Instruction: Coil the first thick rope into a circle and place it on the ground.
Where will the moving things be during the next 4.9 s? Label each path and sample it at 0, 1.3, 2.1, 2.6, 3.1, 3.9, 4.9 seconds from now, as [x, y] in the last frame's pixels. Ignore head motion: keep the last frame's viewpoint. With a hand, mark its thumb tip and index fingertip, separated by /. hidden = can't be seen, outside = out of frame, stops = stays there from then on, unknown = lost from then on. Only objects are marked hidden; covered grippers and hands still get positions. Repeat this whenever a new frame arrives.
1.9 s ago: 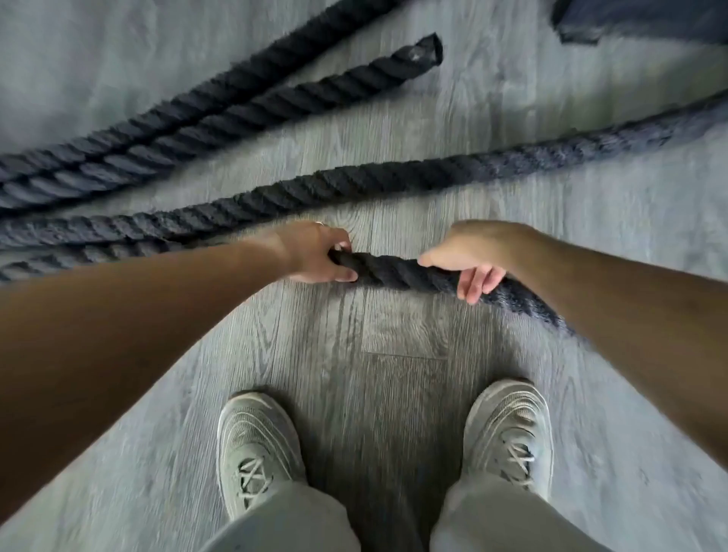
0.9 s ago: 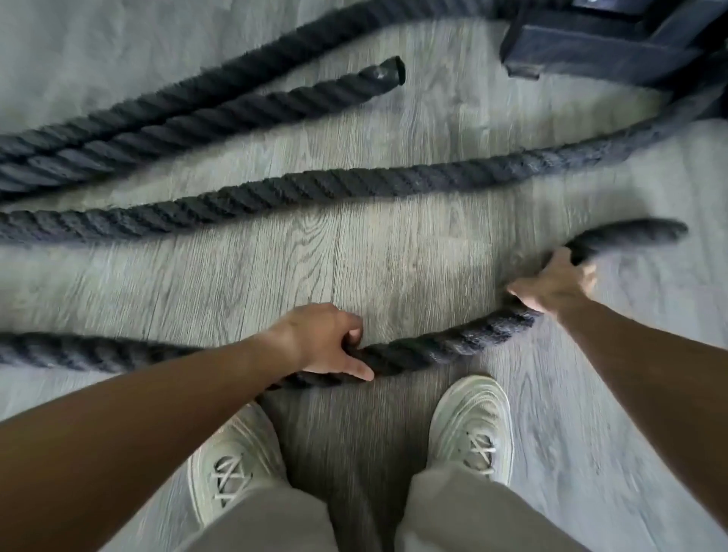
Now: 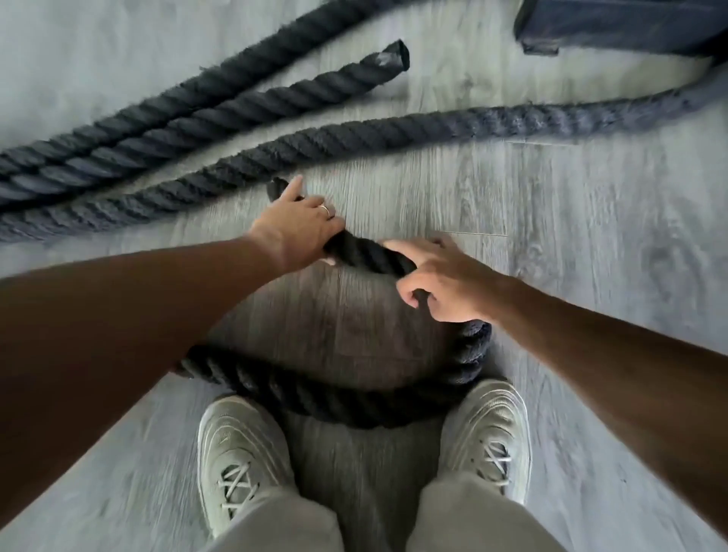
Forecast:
thick black rope: [381, 404] [375, 297] [405, 285] [351, 292] [372, 311] [372, 322] [389, 309]
left hand: [339, 251]/[343, 222] [348, 304]/[342, 260] [406, 327]/[369, 281] [314, 254]/[350, 235] [303, 301]/[323, 264] [354, 314]/[328, 286] [361, 312]/[339, 287]
right hand: [435, 295]/[417, 303] [399, 311]/[376, 283] [448, 285]/[388, 251] [390, 360]/[364, 277] [445, 309]/[388, 283] [416, 342]/[376, 295] [443, 309]/[384, 275]

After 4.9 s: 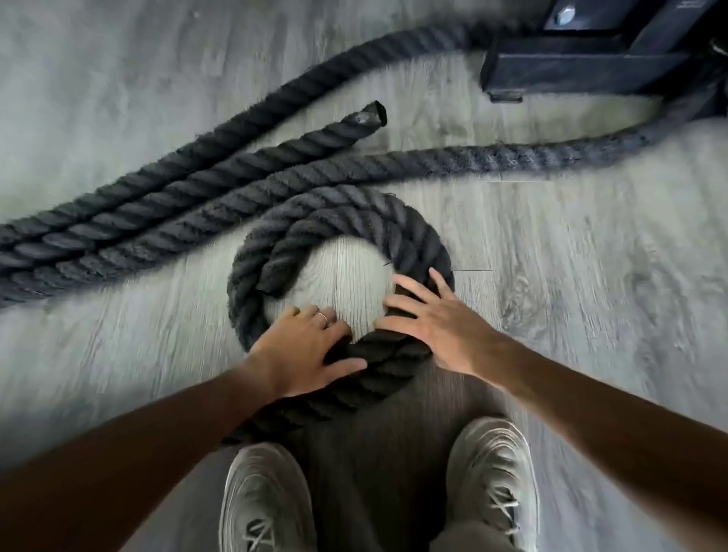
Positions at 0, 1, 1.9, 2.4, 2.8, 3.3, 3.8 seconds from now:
thick black rope: [384, 351] [397, 345] [402, 323] [369, 328] [340, 352] [374, 327] [365, 331]
left hand: [357, 357]/[335, 331] [366, 379]/[369, 321] [391, 362]/[361, 294] [382, 354]/[355, 304] [269, 361]/[276, 312] [338, 343]/[308, 314] [354, 357]/[330, 313]
right hand: [437, 345]/[377, 317] [459, 364]/[410, 303] [464, 321]/[416, 292] [383, 362]/[379, 297] [379, 420]/[362, 324] [455, 296]/[407, 254] [376, 284]/[403, 255]

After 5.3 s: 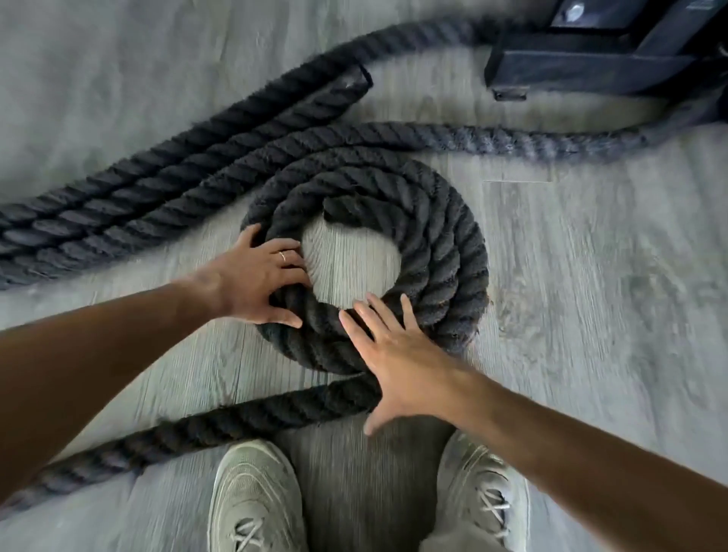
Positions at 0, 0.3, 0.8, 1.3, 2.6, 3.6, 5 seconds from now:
thick black rope: [421, 279] [422, 273] [377, 327] [339, 330] [415, 275] [419, 277] [427, 277]
left hand: [305, 320]/[311, 279] [317, 323]/[311, 287] [356, 336]/[335, 305] [315, 333]/[301, 301] [295, 335]/[305, 290] [290, 330]/[326, 266] [324, 302]/[320, 261]
right hand: [364, 429]/[346, 309] [384, 411]/[357, 308] [442, 374]/[379, 284] [368, 411]/[349, 310] [341, 423]/[328, 308] [346, 431]/[328, 314] [378, 424]/[343, 319]

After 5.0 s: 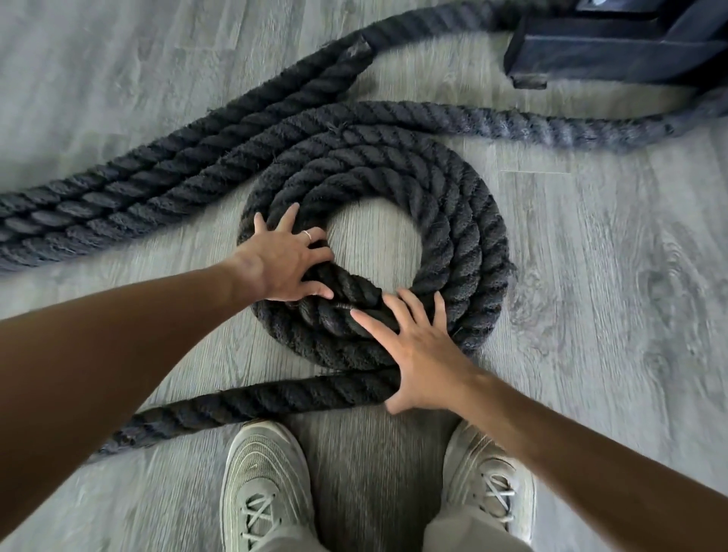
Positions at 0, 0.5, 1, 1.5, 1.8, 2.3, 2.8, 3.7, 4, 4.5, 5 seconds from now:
thick black rope: [438, 267] [437, 248] [440, 252] [446, 242] [446, 262] [444, 244] [434, 262] [431, 225] [437, 244] [431, 228] [433, 242]
left hand: [335, 290]/[332, 250] [343, 294]/[330, 241] [321, 294]/[321, 254] [350, 302]/[335, 255] [321, 293]/[326, 254] [348, 301]/[328, 271] [317, 297]/[324, 255] [347, 295]/[345, 257] [331, 289]/[332, 251] [368, 299]/[336, 271] [328, 294]/[329, 248]
right hand: [386, 411]/[353, 307] [402, 401]/[362, 293] [392, 408]/[352, 306] [381, 399]/[355, 304] [348, 413]/[332, 301] [425, 383]/[361, 311] [342, 419]/[343, 310] [426, 389]/[392, 292] [370, 411]/[363, 301] [459, 383]/[402, 292] [354, 412]/[330, 331]

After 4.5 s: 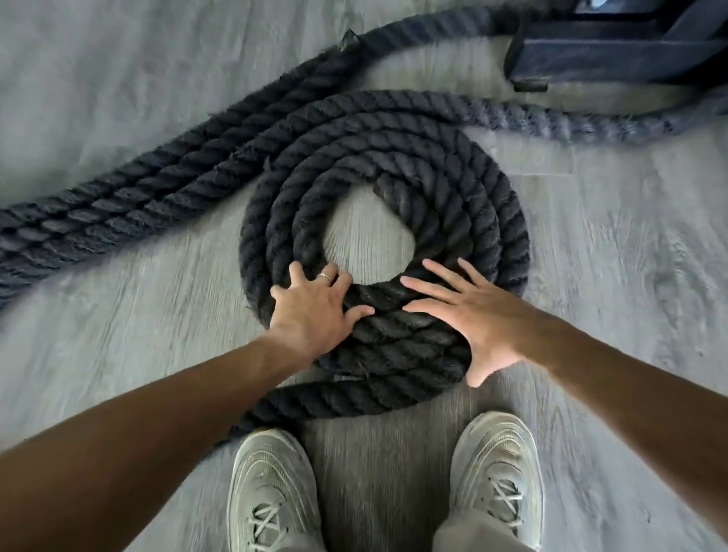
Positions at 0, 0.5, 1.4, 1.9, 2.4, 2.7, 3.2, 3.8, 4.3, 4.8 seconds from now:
thick black rope: [432, 233] [435, 247] [423, 255] [423, 252] [433, 245] [430, 231] [435, 210] [396, 246] [397, 249] [419, 234]
left hand: [371, 305]/[339, 277] [331, 301]/[332, 255] [326, 315]/[323, 263] [340, 305]/[324, 273] [363, 294]/[338, 265] [360, 270]/[332, 237] [379, 251]/[338, 233] [345, 312]/[329, 279] [328, 306]/[315, 280] [366, 302]/[354, 269]
right hand: [463, 388]/[405, 298] [358, 419]/[334, 338] [374, 432]/[336, 347] [410, 407]/[357, 344] [406, 398]/[402, 332] [390, 372]/[394, 309] [432, 340]/[416, 282] [381, 404]/[339, 342] [411, 383]/[363, 339] [427, 357]/[409, 299]

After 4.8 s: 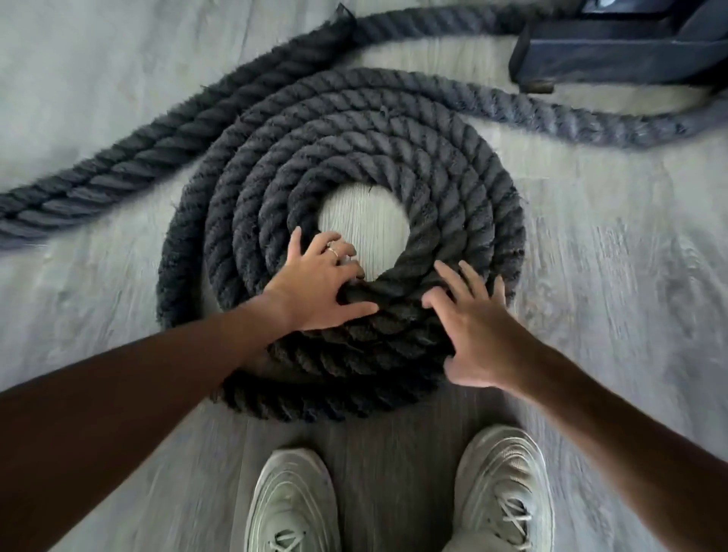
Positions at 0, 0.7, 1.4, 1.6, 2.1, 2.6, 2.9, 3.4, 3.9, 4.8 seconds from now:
thick black rope: [423, 239] [428, 247] [458, 247] [458, 249] [514, 257] [536, 268] [540, 271] [590, 286] [580, 296] [626, 299]
left hand: [368, 311]/[356, 274] [363, 312]/[356, 277] [360, 268]/[367, 238] [361, 267]/[365, 240] [439, 272]/[419, 248] [436, 267]/[426, 235] [441, 266]/[430, 239] [545, 294]/[512, 262] [529, 282]/[513, 251] [508, 222]/[478, 182]
right hand: [431, 368]/[412, 307] [423, 408]/[400, 314] [396, 412]/[397, 303] [369, 433]/[353, 369] [508, 413]/[481, 380] [427, 434]/[415, 371] [439, 426]/[422, 372] [524, 444]/[524, 374] [519, 434]/[496, 376] [485, 386]/[505, 306]

